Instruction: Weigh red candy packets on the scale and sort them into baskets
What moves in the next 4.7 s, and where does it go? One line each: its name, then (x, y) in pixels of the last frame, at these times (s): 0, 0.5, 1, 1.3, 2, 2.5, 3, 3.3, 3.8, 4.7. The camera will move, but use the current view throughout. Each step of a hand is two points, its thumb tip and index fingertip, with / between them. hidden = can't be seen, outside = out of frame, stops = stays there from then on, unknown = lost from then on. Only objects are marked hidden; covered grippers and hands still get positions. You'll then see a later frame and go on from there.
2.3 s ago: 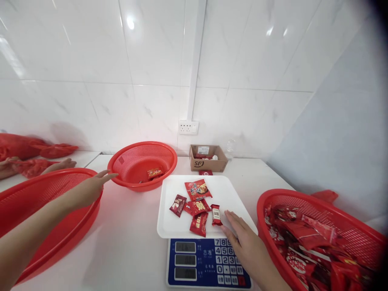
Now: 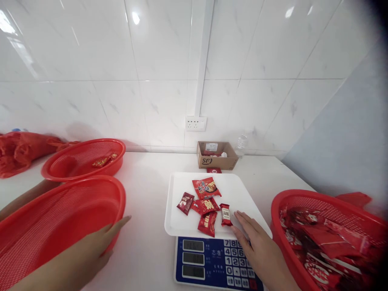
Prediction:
red plastic basket: (101, 197) (131, 188) (131, 173) (121, 173) stops
red and gold candy packet: (208, 205) (208, 205) (208, 205) (208, 205) (208, 205) (208, 205) (208, 205) (209, 205) (191, 195) (120, 179)
red candy packet with pale lettering: (207, 223) (207, 223) (207, 223) (207, 223) (207, 223) (207, 223) (220, 221) (216, 224) (219, 218) (215, 216)
right hand: (233, 227)/(231, 214) (233, 227)/(232, 213) (233, 227)/(231, 214) (233, 227)/(232, 214) (206, 229)/(203, 211) (209, 226)/(206, 211) (223, 223)/(212, 213) (220, 228)/(207, 223) (221, 227)/(215, 224) (223, 224)/(209, 212)

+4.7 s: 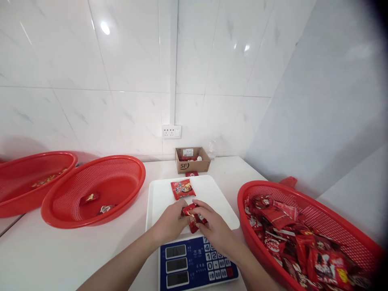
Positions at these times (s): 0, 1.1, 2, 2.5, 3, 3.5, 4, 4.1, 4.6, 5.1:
large red snack packet: (182, 188) (182, 188) (168, 208) (112, 200) stops
left hand: (192, 216)/(189, 215) (128, 184)/(124, 170) (166, 209)/(154, 185) unknown
right hand: (201, 223)/(188, 214) (183, 203)/(179, 187) (198, 223)/(187, 221) (263, 233)/(249, 220) (251, 235)/(240, 210) (249, 220)/(241, 215) (249, 221)/(242, 218) (247, 223)/(240, 217) (253, 220)/(243, 214) (261, 199)/(257, 191)

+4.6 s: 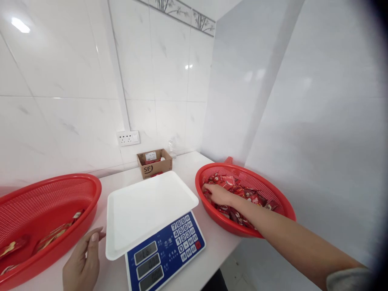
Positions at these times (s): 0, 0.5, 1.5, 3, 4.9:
large red packet with white cartoon: hidden (203, 177) (127, 201) (137, 201) (139, 217)
left hand: (96, 236)/(100, 233) (110, 204)/(113, 200) (126, 205)/(127, 199) (136, 203)/(136, 198) (136, 218)/(139, 203)
right hand: (208, 196)/(201, 194) (205, 174)/(202, 170) (157, 197)/(155, 195) (139, 198)/(142, 201) (206, 200)/(205, 200)

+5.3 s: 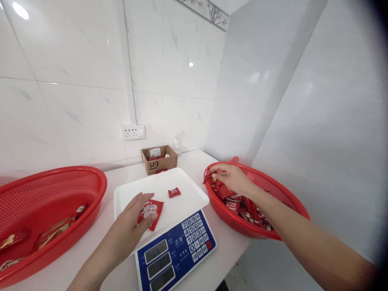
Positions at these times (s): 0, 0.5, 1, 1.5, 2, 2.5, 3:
red packet with black and white lettering: (210, 176) (154, 204) (137, 195) (142, 197) (154, 205) (164, 193) (156, 193)
red packet with yellow lettering: hidden (168, 204) (168, 214) (169, 211) stops
left hand: (152, 211)/(153, 195) (151, 200)/(149, 188) (139, 194)/(129, 180) (143, 198)/(132, 181) (153, 209)/(148, 194) (140, 204)/(140, 193) (139, 221)/(153, 215)
right hand: (214, 174)/(208, 174) (162, 202)/(156, 195) (174, 203)/(165, 196) (166, 218)/(159, 214) (151, 203)/(158, 207) (166, 186)/(167, 185) (164, 206)/(153, 198)

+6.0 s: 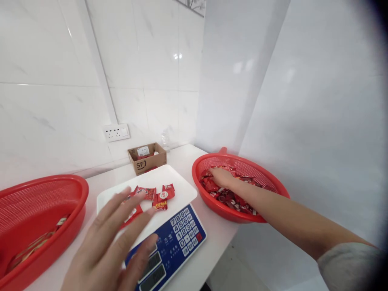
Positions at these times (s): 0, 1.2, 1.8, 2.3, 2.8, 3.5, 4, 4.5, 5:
red packet with yellow lettering: (160, 205) (160, 205) (160, 205) (155, 216) (146, 220) (140, 226) hidden hidden hidden
red candy packet with round white logo: (163, 195) (163, 195) (163, 195) (161, 204) stops
red packet with white dotted pattern: hidden (160, 177) (153, 186) (152, 186) (150, 187) (155, 195) (162, 195) stops
left hand: (143, 239)/(159, 214) (135, 227)/(142, 212) (125, 227)/(131, 221) (126, 227)/(133, 216) (142, 237)/(150, 211) (147, 239)/(150, 226) (172, 210)/(166, 188) (169, 218)/(167, 194) (170, 207)/(167, 191)
right hand: (210, 178)/(209, 172) (165, 176)/(163, 172) (162, 193)/(157, 184) (159, 213)/(151, 197) (150, 193)/(147, 185) (159, 197)/(155, 189) (203, 227)/(197, 221) (205, 229)/(200, 224) (205, 228)/(198, 225)

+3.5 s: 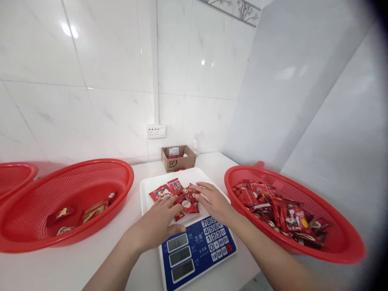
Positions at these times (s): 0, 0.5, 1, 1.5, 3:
red packet with white dotted pattern: (191, 192) (199, 193) stops
left hand: (186, 228)/(186, 218) (209, 209)/(201, 188) (204, 216)/(201, 193) (205, 207)/(200, 191) (196, 205)/(194, 189)
right hand: (195, 194)/(190, 186) (236, 236)/(230, 228) (239, 239)/(233, 233) (239, 238)/(232, 233) (238, 238)/(229, 235)

